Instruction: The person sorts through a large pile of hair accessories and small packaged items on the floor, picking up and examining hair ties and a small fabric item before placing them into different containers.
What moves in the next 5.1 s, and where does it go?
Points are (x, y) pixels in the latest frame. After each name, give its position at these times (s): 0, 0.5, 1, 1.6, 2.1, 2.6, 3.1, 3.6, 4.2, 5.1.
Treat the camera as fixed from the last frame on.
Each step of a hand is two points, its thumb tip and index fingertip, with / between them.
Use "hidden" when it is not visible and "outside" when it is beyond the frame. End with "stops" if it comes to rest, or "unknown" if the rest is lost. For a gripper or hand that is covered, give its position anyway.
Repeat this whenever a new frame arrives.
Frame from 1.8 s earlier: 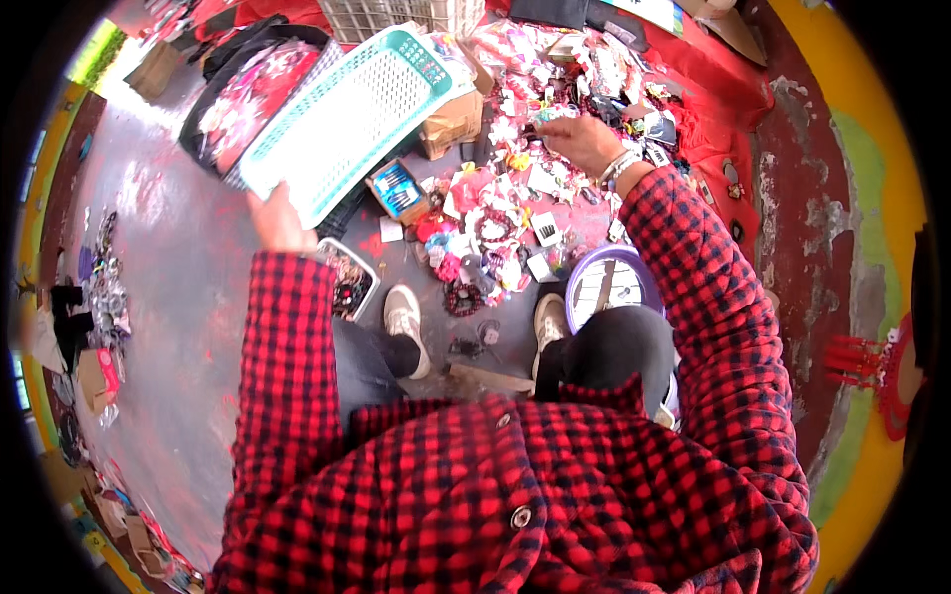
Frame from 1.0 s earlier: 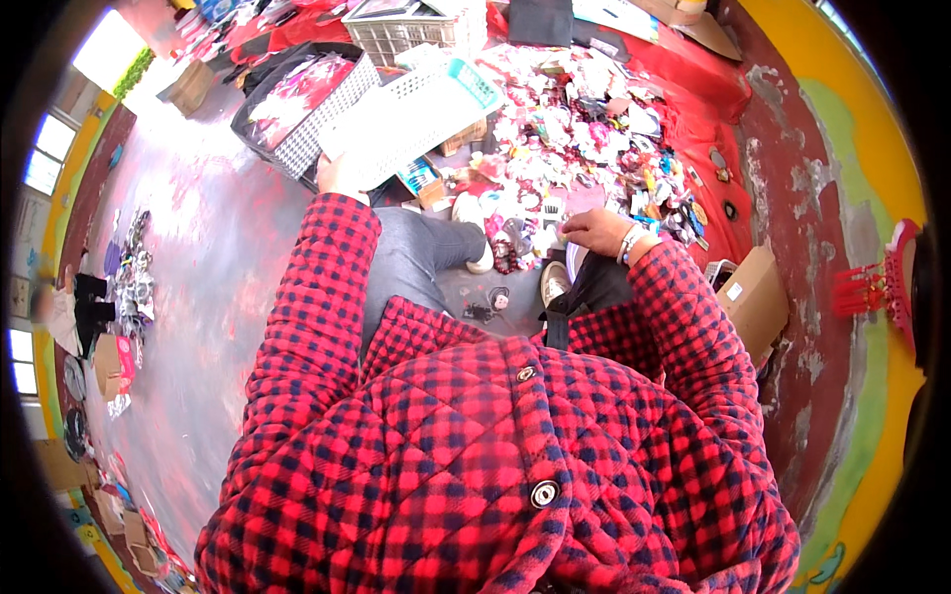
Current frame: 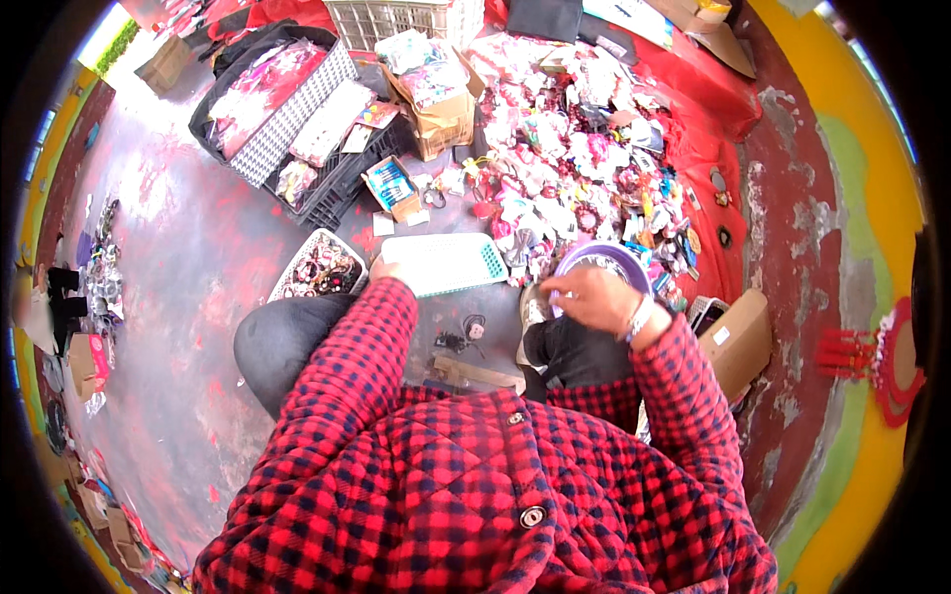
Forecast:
teal plastic basket: (443, 263) (420, 270) (448, 279) (447, 271) stops
bunch of thin black hair ties: (432, 196) (432, 196) (432, 196) (432, 196) (427, 187) (421, 156) (448, 113) (428, 130) (412, 136) (372, 149)
left hand: (407, 254)/(406, 245) (412, 331)/(409, 329) (457, 327)/(453, 325) (363, 177)/(364, 171) (369, 204)/(371, 193) (371, 199)/(374, 185) (456, 173)/(465, 173) (423, 165)/(430, 166) (415, 172)/(418, 176) (386, 181)/(390, 182)
right hand: (560, 299)/(550, 286) (539, 287)/(525, 273) (555, 292)/(543, 278) (468, 205)/(471, 202) (431, 234)/(436, 224) (443, 177)/(442, 175) (447, 141)/(436, 140) (517, 267)/(501, 260) (543, 227)/(544, 226) (498, 330)/(493, 331)

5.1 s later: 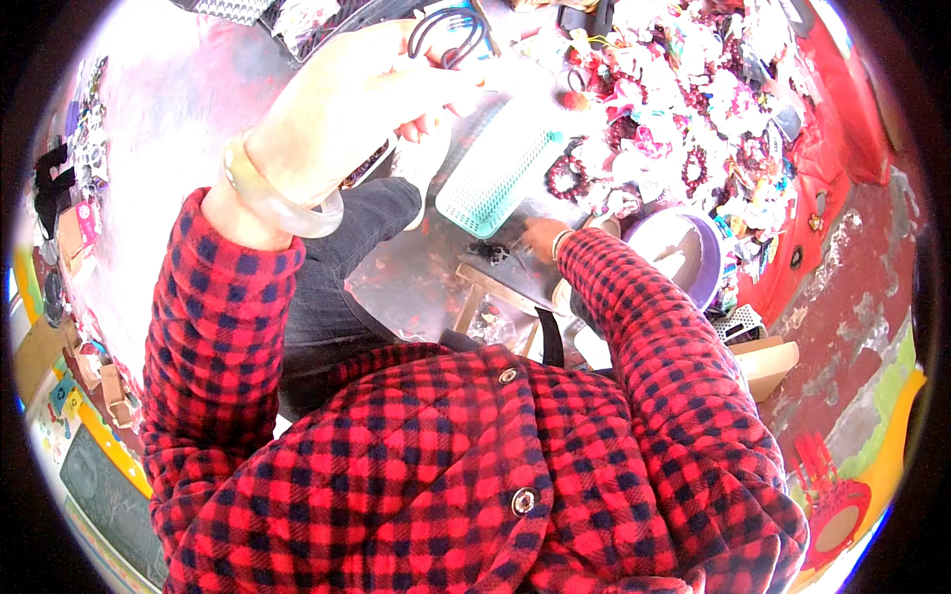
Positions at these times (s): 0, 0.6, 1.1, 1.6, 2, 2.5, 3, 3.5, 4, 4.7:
bunch of thin black hair ties: (446, 37) (499, 43) (573, 44) (704, 209) (626, 85) (526, 72) (517, 81) (515, 85) (513, 88) (512, 93)
black hair ties with pink ornament: (501, 251) (538, 245) (694, 144) (706, 236) (616, 136) hidden hidden hidden hidden hidden
bright pink fabric flower: hidden hidden hidden hidden hidden (653, 124) (544, 60) stops
left hand: (455, 84)/(464, 83) (510, 81)/(512, 86) (587, 71)/(584, 85) (755, 164)/(747, 182) (639, 65)/(631, 89) (531, 35)/(533, 43) (518, 48)/(521, 51) (514, 54)/(518, 56) stops
right hand: (537, 248)/(531, 244) (540, 249)/(549, 243) (694, 149)/(684, 143) (708, 180)/(715, 210) (698, 164)/(696, 144) (639, 138)/(658, 135) (619, 123)/(621, 108) (630, 152)/(634, 141) (672, 163)/(669, 163) (631, 159)/(640, 156)

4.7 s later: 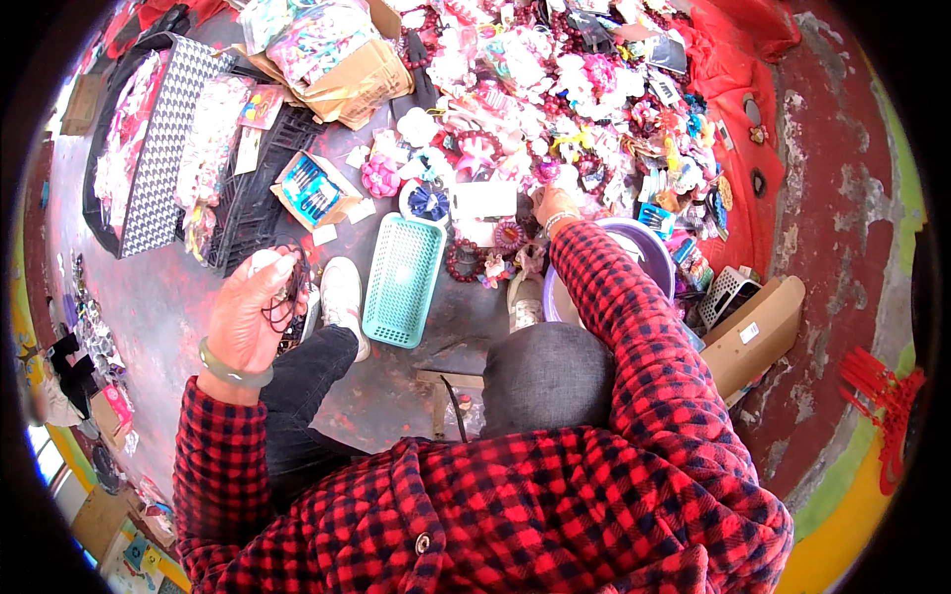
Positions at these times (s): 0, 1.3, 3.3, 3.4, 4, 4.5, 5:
white packaging card: (484, 200) (484, 200) (474, 225) (477, 229) (506, 284) (506, 284) (507, 305)
dark red beaded hair ring: (465, 260) (465, 260) (465, 260) (465, 260) (465, 260) (465, 260) (452, 291)
narrow pale packaging card: hidden hidden hidden hidden (489, 240) (489, 240) (489, 281)
right hand: (532, 201)/(542, 191) (578, 156)/(574, 148) (501, 244)/(493, 209) (503, 252)/(497, 218) (521, 219)/(506, 209) (544, 219)/(545, 213) (508, 275)/(511, 270)

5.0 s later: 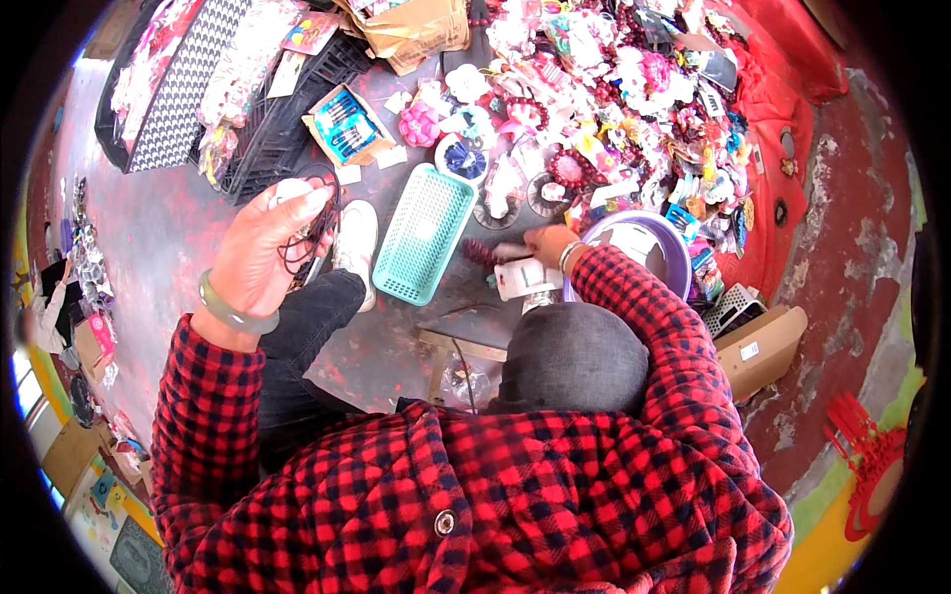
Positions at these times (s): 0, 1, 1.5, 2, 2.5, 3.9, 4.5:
bunch of thin black hair ties: (315, 227) (316, 225) (316, 224) (298, 231) (293, 228) (308, 232) (324, 218)
black tulle scrunchie: (496, 209) (496, 209) (496, 209) (488, 225) (483, 229) (514, 216) (531, 241)
white packaging card: (526, 278) (502, 276) stops
dark red beaded hair ring: (478, 252) (459, 293) stops
narrow pale packaging card: (514, 249) (536, 237) stops
left hand: (308, 192)/(325, 189) (313, 194)/(330, 188) (307, 191)/(327, 187) (293, 198)/(310, 195) (291, 201)/(308, 197) (305, 203)/(318, 197) (324, 194)/(336, 189)
right hand: (530, 248)/(533, 244) (553, 198)/(544, 185) (527, 214)/(510, 200) (508, 226)/(503, 205) (494, 231)/(475, 211) (514, 195)/(518, 191) (523, 217)/(526, 210)

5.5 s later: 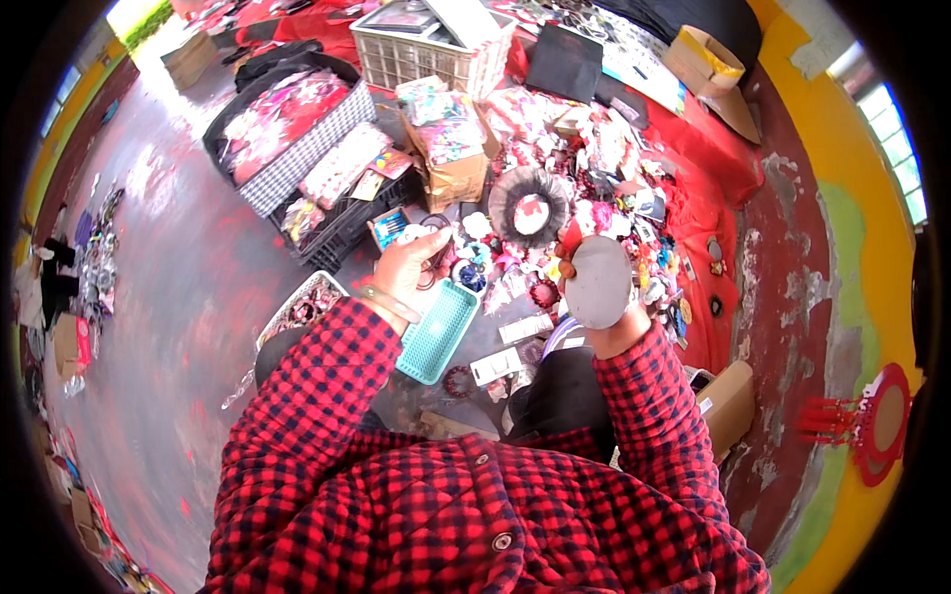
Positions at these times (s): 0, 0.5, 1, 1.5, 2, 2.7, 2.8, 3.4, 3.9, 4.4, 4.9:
bunch of thin black hair ties: (432, 249) (426, 273) (414, 274) (411, 275) (428, 286) (475, 303) (481, 300) (476, 296) (495, 289) (487, 292) (476, 298)
black tulle scrunchie: (529, 209) (468, 243) (451, 242) (448, 243) (471, 250) (513, 268) (528, 256) (644, 279) (692, 480) (681, 444) (686, 443)
black tulle scrunchie: hidden (503, 283) (534, 252) (525, 251) (524, 240) (524, 264) (540, 253) (651, 280) (694, 480) (683, 444) (689, 442)
left hand: (444, 234)/(448, 238) (434, 256)/(429, 259) (418, 252)/(412, 257) (415, 251)/(411, 259) (435, 261)/(432, 262) (487, 281)/(488, 289) (491, 275)/(494, 284) (491, 274)/(491, 276) (500, 267)/(509, 272) (495, 269)/(502, 271) (484, 271)/(489, 276)
right hand: (588, 242)/(575, 237) (539, 258)/(528, 261) (564, 245)/(560, 248) (561, 247)/(558, 250) (555, 241)/(553, 240) (541, 265)/(534, 264) (558, 259)/(550, 254) (667, 296)/(676, 280) (693, 495)/(694, 494) (689, 461)/(691, 457) (697, 455)/(697, 452)

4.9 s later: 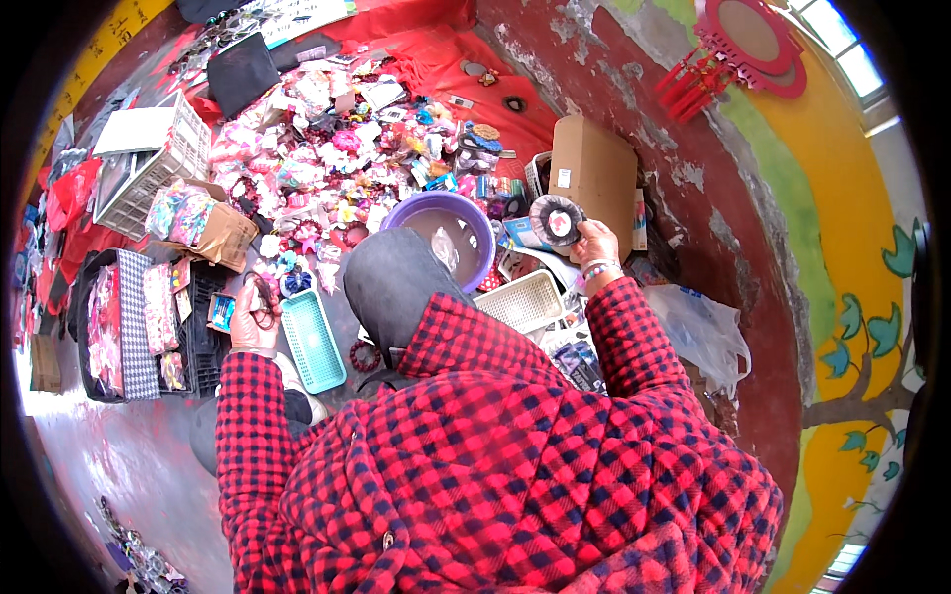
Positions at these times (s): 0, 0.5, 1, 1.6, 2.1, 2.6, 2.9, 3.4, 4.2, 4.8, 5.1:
bunch of thin black hair ties: (263, 301) (262, 315) (274, 316) (286, 328) (284, 328) (287, 330) (287, 328) (293, 331) stops
black tulle scrunchie: (557, 221) (595, 235) hidden hidden hidden hidden hidden hidden hidden hidden hidden
black tulle scrunchie: (560, 218) (597, 232) hidden hidden hidden hidden hidden hidden hidden hidden hidden
left hand: (247, 281)/(258, 279) (248, 299)/(255, 297) (258, 302)/(267, 302) (277, 318)/(284, 319) (275, 319)/(281, 320) (279, 321)/(286, 321) (279, 321)/(286, 322) (284, 324)/(291, 324) stops
right hand: (580, 221)/(579, 219) (615, 238)/(616, 235) (556, 205)/(550, 207) (364, 251)/(362, 243) (347, 286)/(341, 285) (344, 258)/(346, 242) (337, 259)/(343, 252) (334, 270)/(327, 269) (350, 266)/(341, 262) (362, 252)/(360, 246) (359, 255)/(357, 255)

